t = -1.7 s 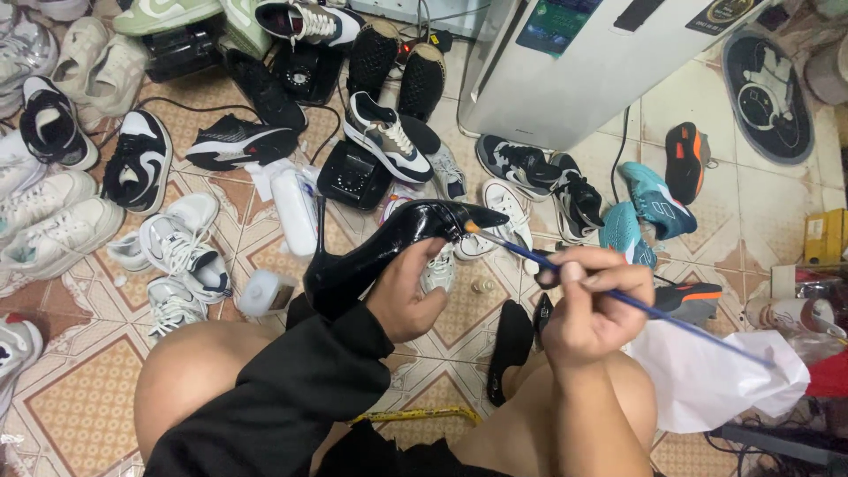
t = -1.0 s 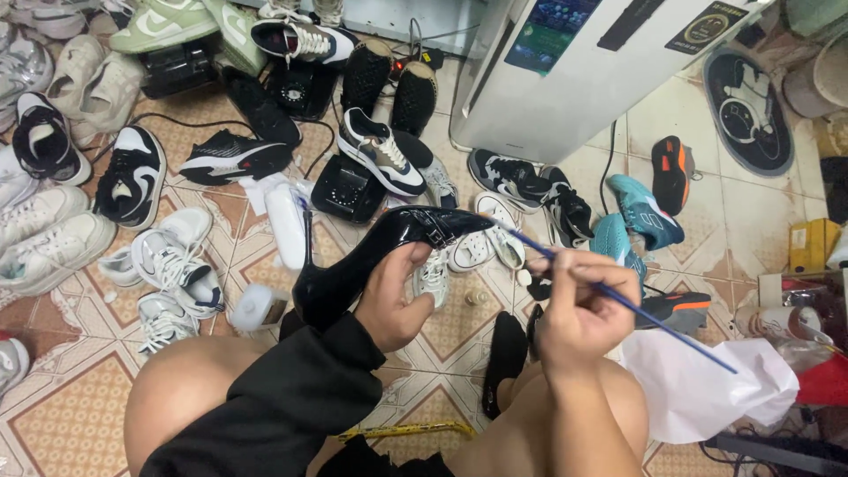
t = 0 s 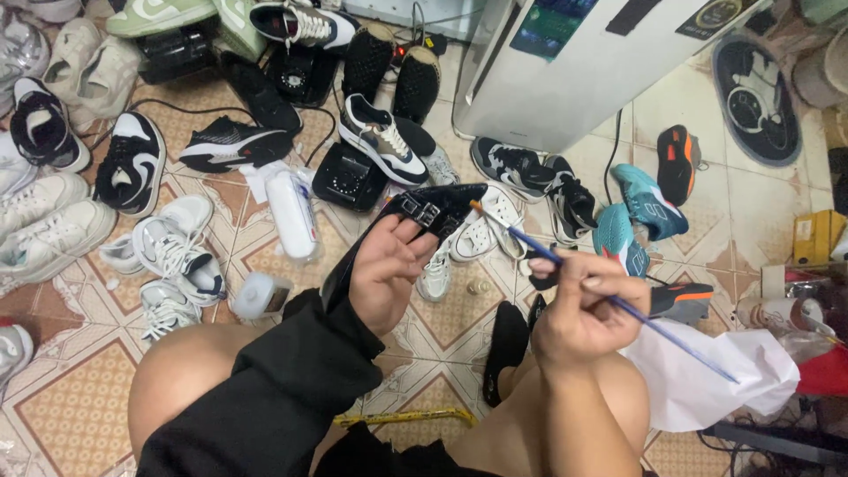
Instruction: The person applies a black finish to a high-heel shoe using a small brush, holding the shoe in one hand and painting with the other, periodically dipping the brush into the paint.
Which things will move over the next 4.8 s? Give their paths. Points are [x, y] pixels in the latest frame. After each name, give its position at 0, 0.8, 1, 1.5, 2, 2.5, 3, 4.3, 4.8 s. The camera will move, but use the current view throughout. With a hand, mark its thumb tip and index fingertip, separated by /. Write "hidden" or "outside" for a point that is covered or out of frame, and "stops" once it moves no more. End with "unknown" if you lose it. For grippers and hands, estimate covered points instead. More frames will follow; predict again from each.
black patent high-heel shoe with buckles: [392, 216] [383, 212] [383, 212] [388, 200] [387, 203] [407, 196] [409, 207] [417, 211] [417, 212]
long blue paintbrush: [603, 291] [533, 334] [537, 338] [548, 328] [546, 337] [563, 291] [576, 289] [596, 279] [592, 271]
left hand: [409, 270]/[429, 204] [400, 273]/[425, 210] [399, 277]/[427, 209] [393, 265]/[413, 203] [388, 268]/[415, 208] [368, 243]/[406, 188] [387, 259]/[420, 203] [384, 253]/[421, 195] [378, 250]/[419, 194]
right hand: [562, 263]/[591, 280] [492, 293]/[510, 311] [497, 297]/[515, 314] [502, 283]/[513, 301] [504, 289]/[520, 307] [537, 267]/[560, 285] [538, 260]/[561, 277] [582, 256]/[600, 278] [557, 246]/[578, 262]

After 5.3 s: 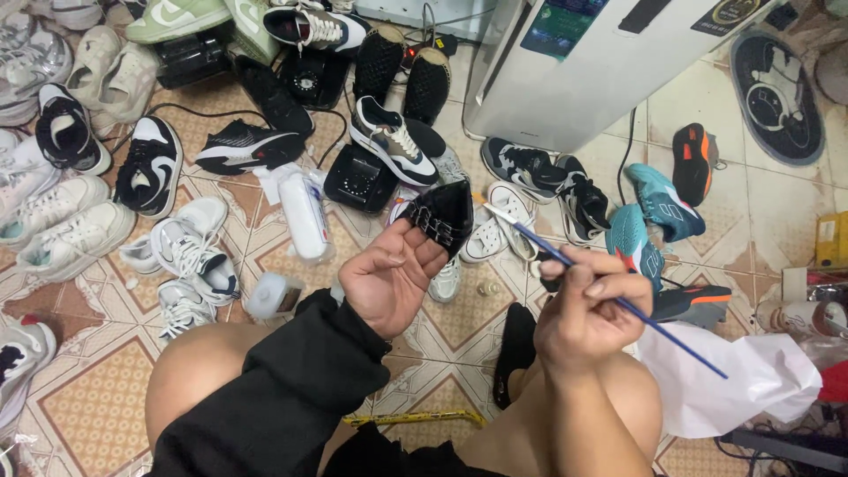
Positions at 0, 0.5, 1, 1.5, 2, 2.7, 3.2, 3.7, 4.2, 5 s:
black patent high-heel shoe with buckles: [431, 221] [427, 215] [424, 220] [385, 229] [388, 239] [392, 252] [393, 258] [402, 257] [409, 260] [404, 215]
long blue paintbrush: [599, 286] [603, 306] [602, 315] [576, 317] [611, 317] [595, 319] [610, 327] [598, 320] [616, 298] [641, 277]
left hand: [393, 255]/[439, 201] [390, 253]/[431, 196] [389, 259]/[428, 207] [424, 283]/[429, 209] [436, 286]/[432, 233] [434, 288]/[440, 241] [433, 286]/[441, 233] [428, 282]/[432, 234] [418, 280]/[420, 238] [427, 278]/[436, 222]
right hand: [582, 261]/[602, 281] [565, 275]/[585, 293] [576, 280]/[601, 299] [531, 285]/[553, 301] [568, 276]/[589, 297] [574, 292]/[597, 309] [560, 296]/[587, 311] [568, 291]/[593, 305] [622, 285]/[635, 302] [620, 255]/[640, 269]

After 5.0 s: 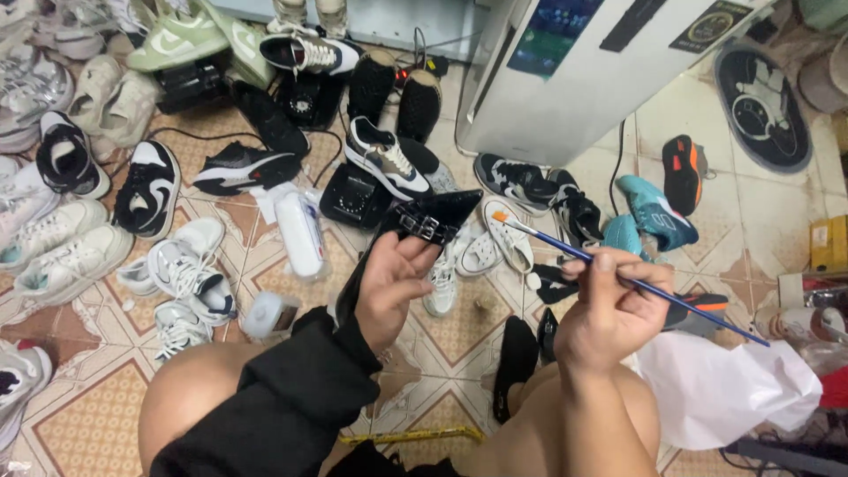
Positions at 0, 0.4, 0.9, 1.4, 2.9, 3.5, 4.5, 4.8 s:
black patent high-heel shoe with buckles: [398, 227] [397, 227] [384, 250] [379, 250] [385, 254] [379, 252] [422, 220] [442, 243]
long blue paintbrush: [629, 280] [591, 308] [598, 319] [591, 312] [587, 340] [603, 312] [560, 270] [486, 306]
left hand: [422, 288]/[429, 232] [426, 288]/[435, 223] [434, 291]/[422, 249] [430, 285]/[419, 245] [428, 286]/[420, 253] [427, 283]/[425, 243] [392, 260]/[421, 210] [388, 259]/[439, 226]
right hand: [608, 259]/[628, 271] [552, 274]/[586, 290] [548, 276]/[577, 297] [565, 273]/[588, 297] [528, 297]/[550, 314] [551, 272]/[571, 291] [548, 253]/[540, 236] [443, 298]/[456, 256]

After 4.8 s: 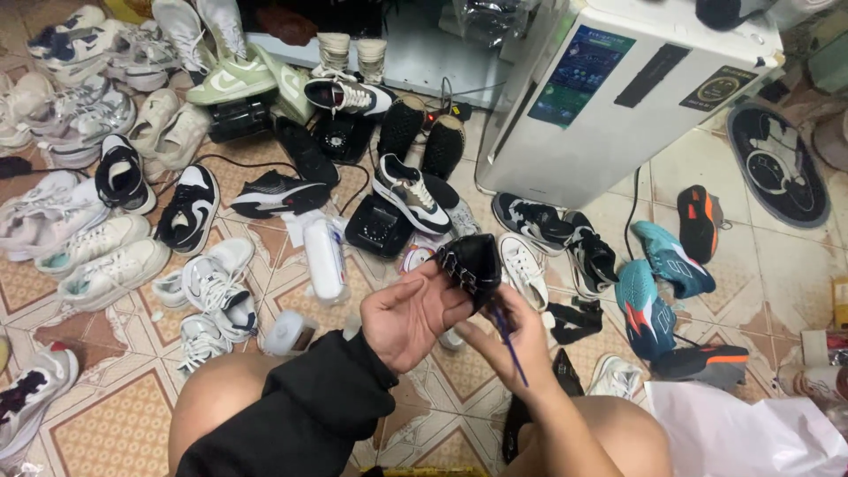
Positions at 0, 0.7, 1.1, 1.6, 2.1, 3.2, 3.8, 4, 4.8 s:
black patent high-heel shoe with buckles: [466, 268] [480, 287] [474, 303] [470, 307] [433, 281] [461, 283] stops
long blue paintbrush: [505, 331] [518, 327] [516, 320] [510, 324] [597, 305] [634, 353] [615, 331] [604, 337] [617, 326]
left hand: [417, 278]/[464, 251] [472, 315]/[482, 303] [462, 341]/[472, 336] [458, 339]/[470, 329] [430, 305]/[436, 301] [455, 305]/[448, 257] [459, 303]/[455, 260] stops
right hand: [464, 321]/[478, 282] [490, 308]/[487, 289] [493, 323]/[491, 284] [480, 318]/[495, 271] [590, 295]/[597, 270] [601, 316]/[625, 334] [575, 299]/[599, 320] [583, 312]/[614, 324] [576, 304]/[604, 314]

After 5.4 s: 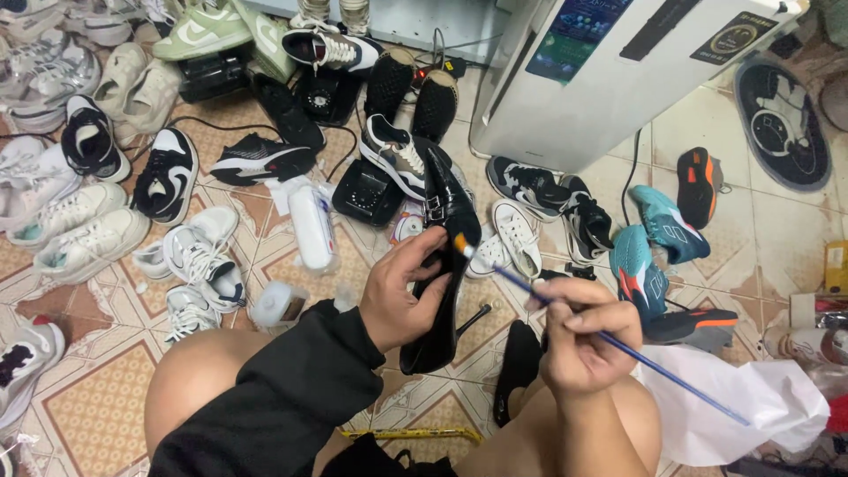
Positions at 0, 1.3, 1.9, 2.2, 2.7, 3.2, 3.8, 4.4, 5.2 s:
black patent high-heel shoe with buckles: [450, 253] [458, 262] [459, 255] [452, 238] [447, 242] [448, 237] [449, 234] [447, 232] [443, 237]
long blue paintbrush: [602, 333] [629, 330] [647, 311] [651, 321] [602, 324] [632, 328] [635, 326] [637, 317] [555, 352]
left hand: [446, 277]/[442, 227] [452, 287]/[456, 247] [448, 284]/[466, 254] [444, 280]/[465, 243] [453, 281]/[469, 245] [451, 283]/[468, 245] [449, 282]/[464, 243] [444, 282]/[465, 243] [450, 283]/[459, 256]
right hand: [560, 303]/[585, 316] [594, 304]/[617, 320] [607, 273]/[628, 297] [608, 276]/[631, 306] [548, 284]/[573, 300] [601, 278]/[624, 305] [587, 281]/[610, 302] [596, 274]/[608, 296] [500, 305]/[518, 323]

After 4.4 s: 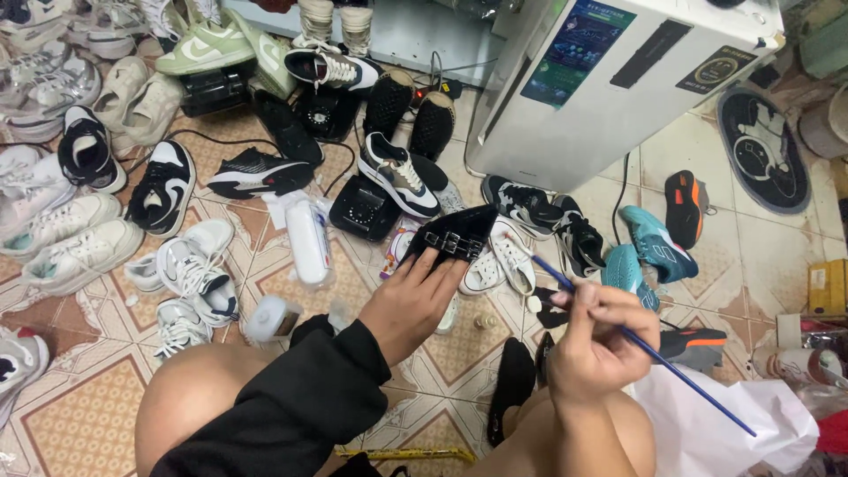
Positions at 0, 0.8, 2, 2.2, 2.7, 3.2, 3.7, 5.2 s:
black patent high-heel shoe with buckles: [440, 246] [436, 251] [446, 262] [448, 260] [449, 258] [452, 264] [455, 262] [423, 237]
long blue paintbrush: [623, 329] [544, 363] [602, 351] [616, 351] [583, 363] [584, 345] [621, 332] [519, 286]
left hand: [437, 295]/[458, 256] [443, 296]/[452, 270] [440, 289]/[435, 241] [440, 291]/[437, 241] [437, 288]/[435, 239] [441, 296]/[445, 249] [442, 298]/[446, 254] [410, 250]/[392, 201]
right hand: [583, 287]/[595, 308] [491, 317]/[509, 334] [581, 320]/[598, 339] [567, 313]/[584, 333] [531, 323]/[554, 340] [544, 310]/[567, 328] [585, 290]/[602, 314] [506, 283]/[501, 257]

